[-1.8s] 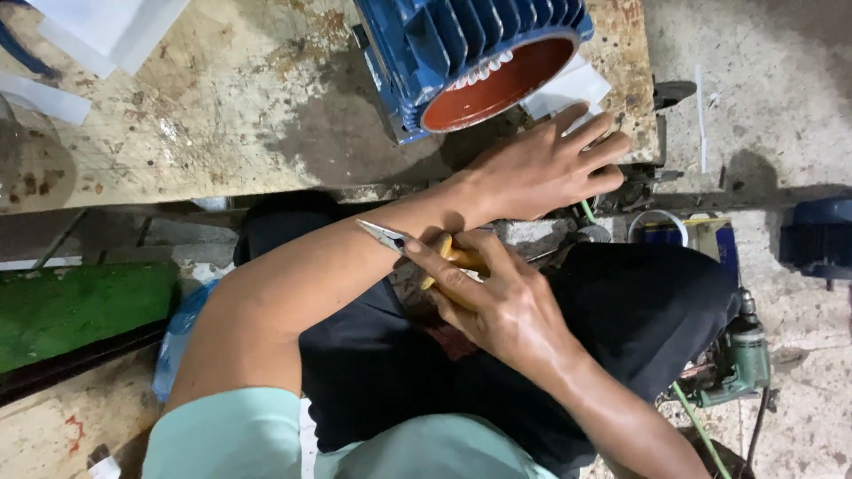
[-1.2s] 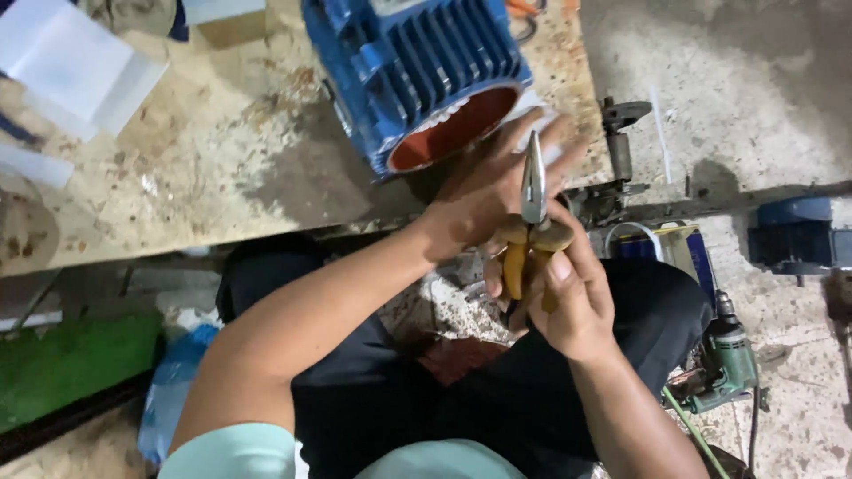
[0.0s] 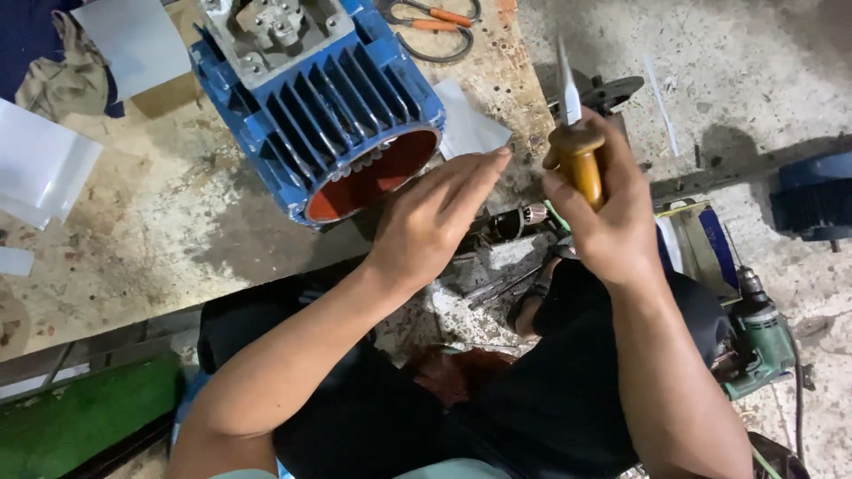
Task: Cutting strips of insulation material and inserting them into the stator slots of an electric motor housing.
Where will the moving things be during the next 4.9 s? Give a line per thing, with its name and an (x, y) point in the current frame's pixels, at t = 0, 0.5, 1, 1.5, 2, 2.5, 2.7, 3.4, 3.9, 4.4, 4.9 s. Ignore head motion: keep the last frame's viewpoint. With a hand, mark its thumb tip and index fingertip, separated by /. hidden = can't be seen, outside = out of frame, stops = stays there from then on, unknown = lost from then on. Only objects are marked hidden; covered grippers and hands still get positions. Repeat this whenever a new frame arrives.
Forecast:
yellow-handled needle-nose pliers: (575, 136) (576, 203) (588, 177) (580, 209) (565, 217) (543, 224) (563, 216) (547, 220) (581, 203) (529, 224) (523, 231)
white insulation strip: hidden (482, 242) (493, 201) (488, 207) (473, 218) (455, 211) (447, 205) (453, 203) (474, 197) (445, 185) (455, 186)
left hand: (473, 179)/(502, 158) (510, 213)/(511, 197) (492, 200)/(504, 180) (495, 202)/(505, 184) (505, 207)/(517, 188) (499, 197)/(506, 189) (489, 185)/(497, 182) (501, 192)/(504, 185) (506, 200)/(514, 182) (475, 170)/(482, 168) (478, 180)/(484, 164)
right hand: (549, 177)/(559, 124) (518, 210)/(546, 158) (536, 195)/(519, 197) (509, 208)/(520, 219) (523, 194)/(549, 229) (512, 194)/(527, 220) (504, 197)/(528, 226) (501, 197)/(523, 231) (520, 198)/(527, 216) (499, 222)/(499, 227) (496, 237)/(511, 239)

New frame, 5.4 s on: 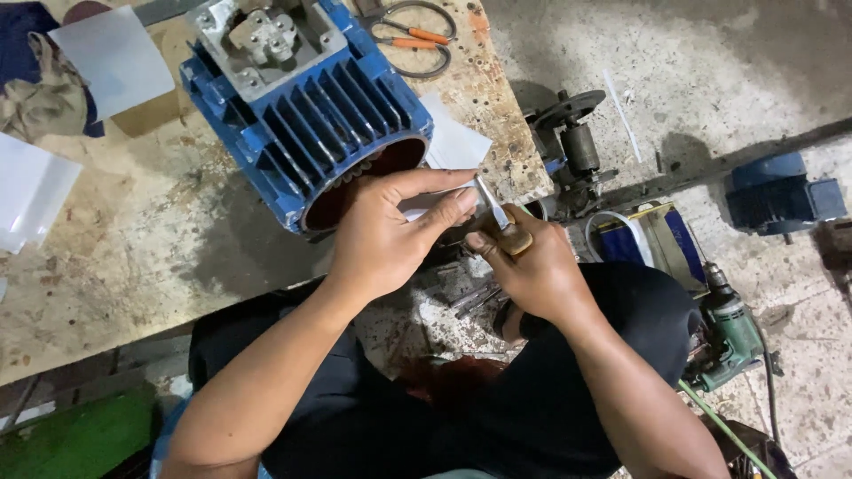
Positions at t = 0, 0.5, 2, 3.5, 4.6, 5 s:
yellow-handled needle-nose pliers: (510, 232) (510, 239) (567, 209) (548, 219) (509, 232) (513, 234)
white insulation strip: (442, 197) (456, 213) (471, 212) (446, 209) (443, 192) (445, 202)
left hand: (468, 193)/(475, 175) (452, 215)/(467, 204) (486, 205)/(489, 195) (481, 186)/(482, 181) (468, 190)/(475, 175) (475, 198)/(479, 179)
right hand: (469, 242)/(481, 241) (483, 248)/(486, 249) (507, 191)/(502, 206) (489, 190)/(504, 220) (495, 253)/(489, 244) (463, 245)/(483, 227)

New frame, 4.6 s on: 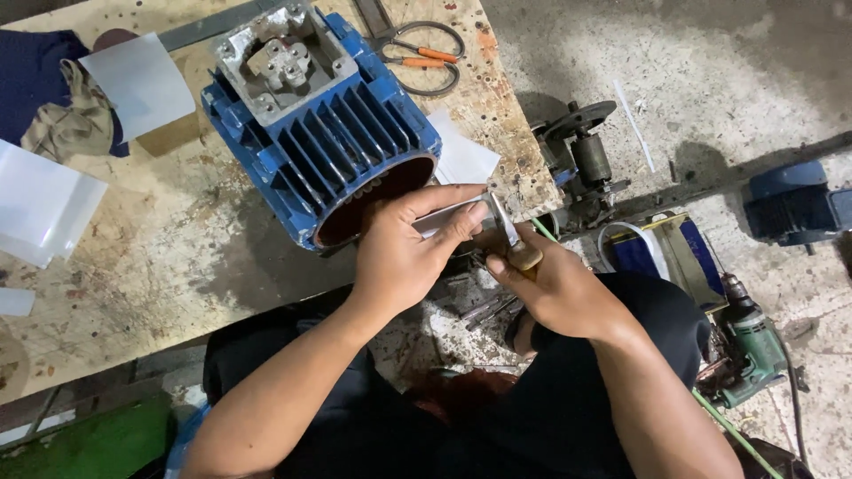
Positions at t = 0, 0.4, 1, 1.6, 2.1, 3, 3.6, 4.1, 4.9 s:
yellow-handled needle-nose pliers: (519, 247) (523, 250) (527, 256) (542, 176) (484, 146) stops
white insulation strip: (453, 209) (455, 219) (459, 225) (447, 205) (471, 223) (495, 220) (479, 210) (464, 202) (480, 219)
left hand: (477, 209)/(484, 194) (484, 217)/(488, 198) (484, 235)/(487, 218) (455, 198)/(467, 176) (458, 215)/(477, 193) (492, 223)/(499, 204) (492, 228)/(511, 217) (456, 211)/(450, 193) (476, 218)/(475, 197)
right hand: (505, 268)/(499, 260) (473, 261)/(493, 242) (491, 261)/(495, 252) (532, 214)/(567, 177) (484, 225)/(477, 210) (505, 210)/(514, 198) (518, 208)/(501, 203) (481, 207)/(483, 188) (488, 204)/(495, 198)

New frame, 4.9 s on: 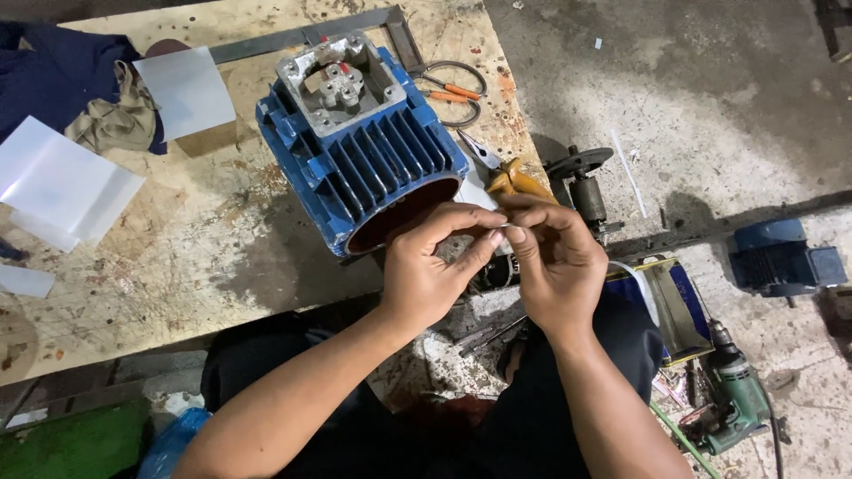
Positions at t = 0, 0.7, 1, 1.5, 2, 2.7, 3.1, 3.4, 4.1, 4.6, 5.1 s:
blue finned motor housing: (362, 144) (362, 144) (362, 144) (362, 144) (362, 144) (362, 144) (366, 146) (365, 141) (424, 126) (415, 128) (414, 129)
white insulation strip: (503, 236) (498, 227) (495, 224) (491, 219) (477, 223) (488, 234) (463, 233) (451, 235) hidden hidden hidden
left hand: (500, 234)/(501, 214) (506, 256)/(519, 238) (501, 253)/(517, 236) (496, 231)/(488, 214) (483, 240)/(476, 215) (374, 249)/(327, 196) (385, 229)/(283, 114) (388, 223)/(290, 97) (469, 194)/(451, 75) (460, 195)/(428, 94) (461, 193)/(427, 90)
right hand: (511, 222)/(516, 218) (525, 234)/(513, 224) (526, 232)/(505, 231) (507, 227)/(498, 221) (481, 245)/(480, 230) (487, 253)/(496, 235) (464, 249)/(475, 235) (453, 250)/(463, 239) (444, 224)/(460, 217) (439, 207)/(455, 211) (460, 224)/(462, 239)

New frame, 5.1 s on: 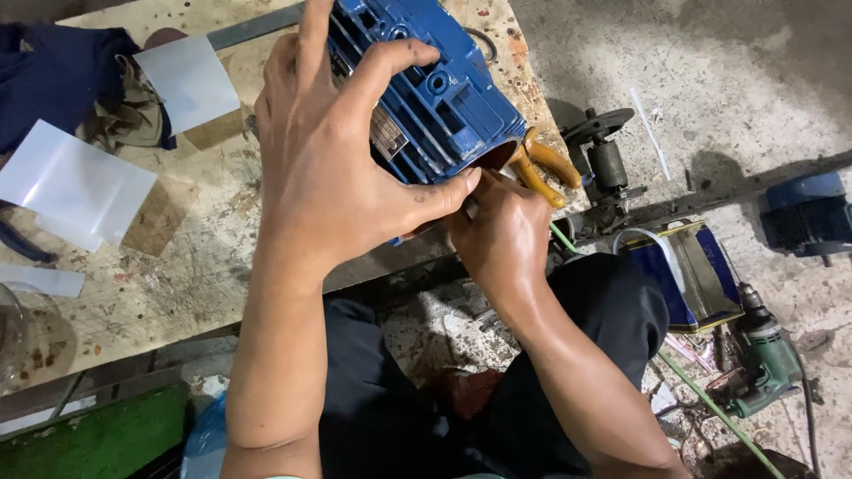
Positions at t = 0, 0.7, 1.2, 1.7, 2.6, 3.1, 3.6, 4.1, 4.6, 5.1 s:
blue finned motor housing: (418, 104) (416, 107) (418, 105) (418, 104) (417, 114) (413, 113) (345, 138) (386, 138) (371, 133) (371, 133)
left hand: (471, 169)/(429, 60) (468, 167)/(427, 62) (470, 163)/(430, 60) (469, 163)/(432, 60) (464, 159)/(433, 61) (452, 179)/(426, 60) (392, 197)/(367, 78) (460, 175)/(441, 77) (538, 252)/(553, 236) (505, 213)/(490, 178)
right hand: (472, 201)/(475, 216) (453, 217)/(469, 190) (443, 221)/(468, 174) (431, 224)/(460, 177) (468, 169)/(469, 176) (495, 170)/(506, 171) (428, 195)/(433, 187) (477, 164)/(506, 149) (480, 145)/(492, 139) (512, 215)/(525, 206)

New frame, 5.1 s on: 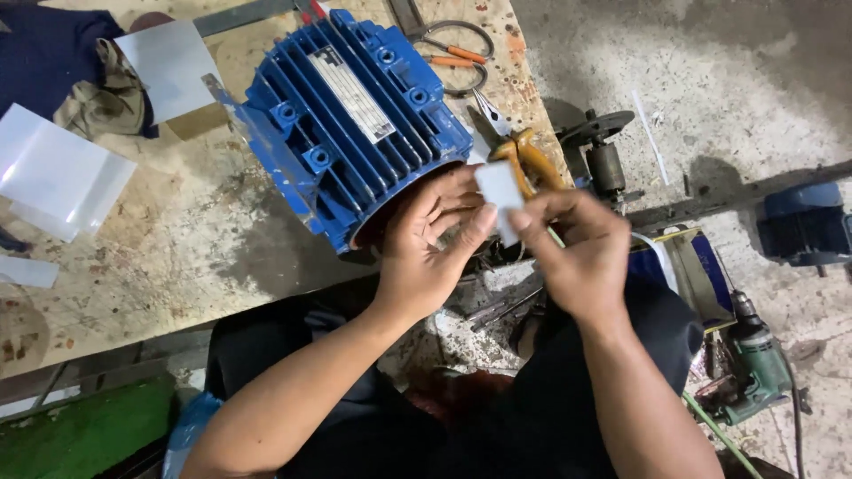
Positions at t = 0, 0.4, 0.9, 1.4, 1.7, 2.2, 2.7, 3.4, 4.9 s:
yellow-handled needle-nose pliers: (513, 141) (521, 142) (569, 113) (575, 179) (565, 186) (571, 203) (566, 212) (589, 216) (545, 240)
white insulation strip: (501, 197) (482, 187) (478, 196) (484, 207) (479, 209) (459, 220) (463, 228) (464, 231) (462, 222)
left hand: (494, 215)/(480, 178) (479, 192)/(493, 180) (491, 193)/(486, 182) (494, 203)/(496, 189) (493, 207)/(499, 193) (496, 213)/(507, 198) (501, 198)/(512, 195) (509, 209)/(511, 207) (508, 219)/(509, 202)
right hand: (503, 216)/(517, 207) (502, 178)/(529, 125) (569, 140)/(568, 95) (523, 198)/(516, 201) (505, 193)/(499, 205) (507, 195)/(533, 224) (513, 205)/(541, 240) (513, 219)/(545, 247) (508, 248)/(512, 222)

